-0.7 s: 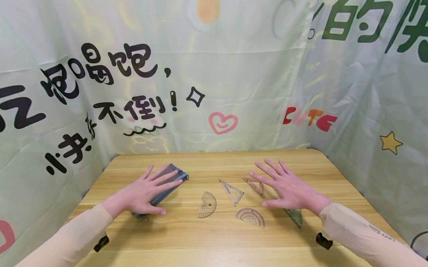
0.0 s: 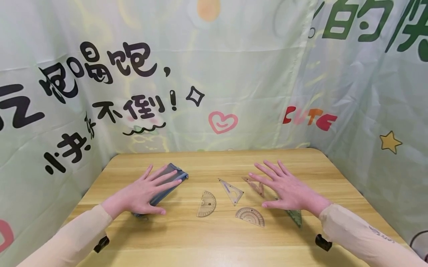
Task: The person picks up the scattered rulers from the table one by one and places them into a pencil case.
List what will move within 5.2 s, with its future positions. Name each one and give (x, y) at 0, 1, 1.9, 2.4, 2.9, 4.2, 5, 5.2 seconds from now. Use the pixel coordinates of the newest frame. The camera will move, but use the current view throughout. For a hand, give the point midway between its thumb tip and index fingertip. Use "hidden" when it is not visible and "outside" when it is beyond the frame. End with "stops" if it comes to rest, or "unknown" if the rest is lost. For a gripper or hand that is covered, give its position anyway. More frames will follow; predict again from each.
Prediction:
blue mesh pencil case: (163, 187) (163, 187) (163, 187) (163, 187) (163, 187) (155, 191) (157, 195) (156, 196)
left hand: (176, 197) (175, 194) (166, 188) (160, 193) (153, 201) (146, 216) stops
right hand: (261, 191) (259, 190) (264, 189) (269, 191) (273, 192) (282, 192) stops

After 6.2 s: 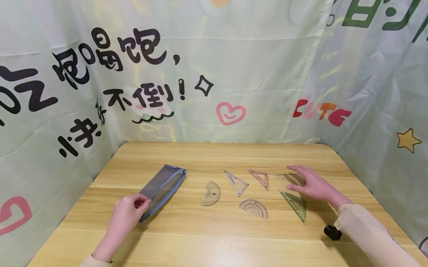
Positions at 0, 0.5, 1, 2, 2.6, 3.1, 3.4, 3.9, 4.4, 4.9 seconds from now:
left hand: (151, 204) (151, 203) (153, 201) (146, 196) (151, 195) (154, 196) stops
right hand: (292, 177) (291, 177) (292, 173) (293, 173) (296, 176) (300, 178) stops

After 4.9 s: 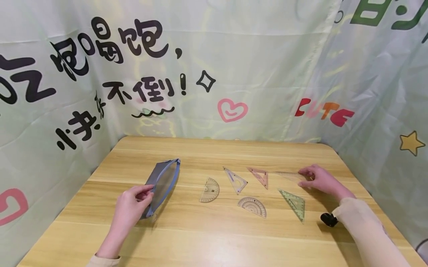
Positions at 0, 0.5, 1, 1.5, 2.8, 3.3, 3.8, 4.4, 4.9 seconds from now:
clear colorless triangle ruler: (293, 177) (292, 176) (292, 176) (295, 176) (282, 166) (271, 163) (263, 162) (254, 161) (239, 161)
right hand: (302, 179) (301, 178) (302, 178) (306, 175) (291, 164) (281, 163) (273, 162) (263, 161) (249, 163)

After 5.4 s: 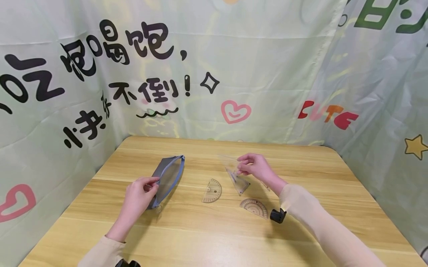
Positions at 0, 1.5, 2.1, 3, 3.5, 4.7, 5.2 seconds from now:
clear colorless triangle ruler: (233, 162) (211, 162) (200, 164) (187, 170) (182, 172) hidden hidden
left hand: (160, 184) (162, 183) (162, 183) (166, 183) (169, 183) stops
right hand: (242, 164) (220, 164) (210, 165) (197, 169) (192, 171) (186, 174) (188, 174)

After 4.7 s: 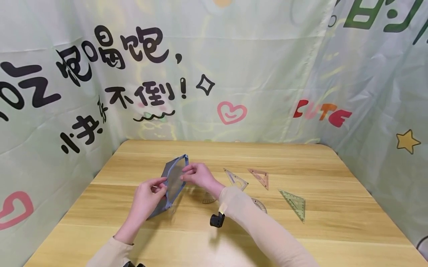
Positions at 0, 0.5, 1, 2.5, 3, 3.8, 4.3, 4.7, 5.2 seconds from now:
right hand: (184, 176) (186, 175) (188, 175) (223, 177) (233, 178) (255, 182) (272, 182) (281, 182) (290, 182)

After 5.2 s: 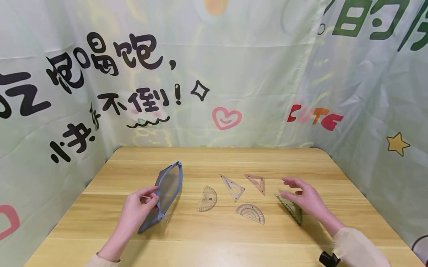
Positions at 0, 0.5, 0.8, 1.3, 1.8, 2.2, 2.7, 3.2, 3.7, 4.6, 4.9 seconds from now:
right hand: (286, 186) (291, 190) (291, 194) (292, 200) (293, 205) (294, 208) (294, 208) (294, 208) (295, 206) (299, 205) (300, 204)

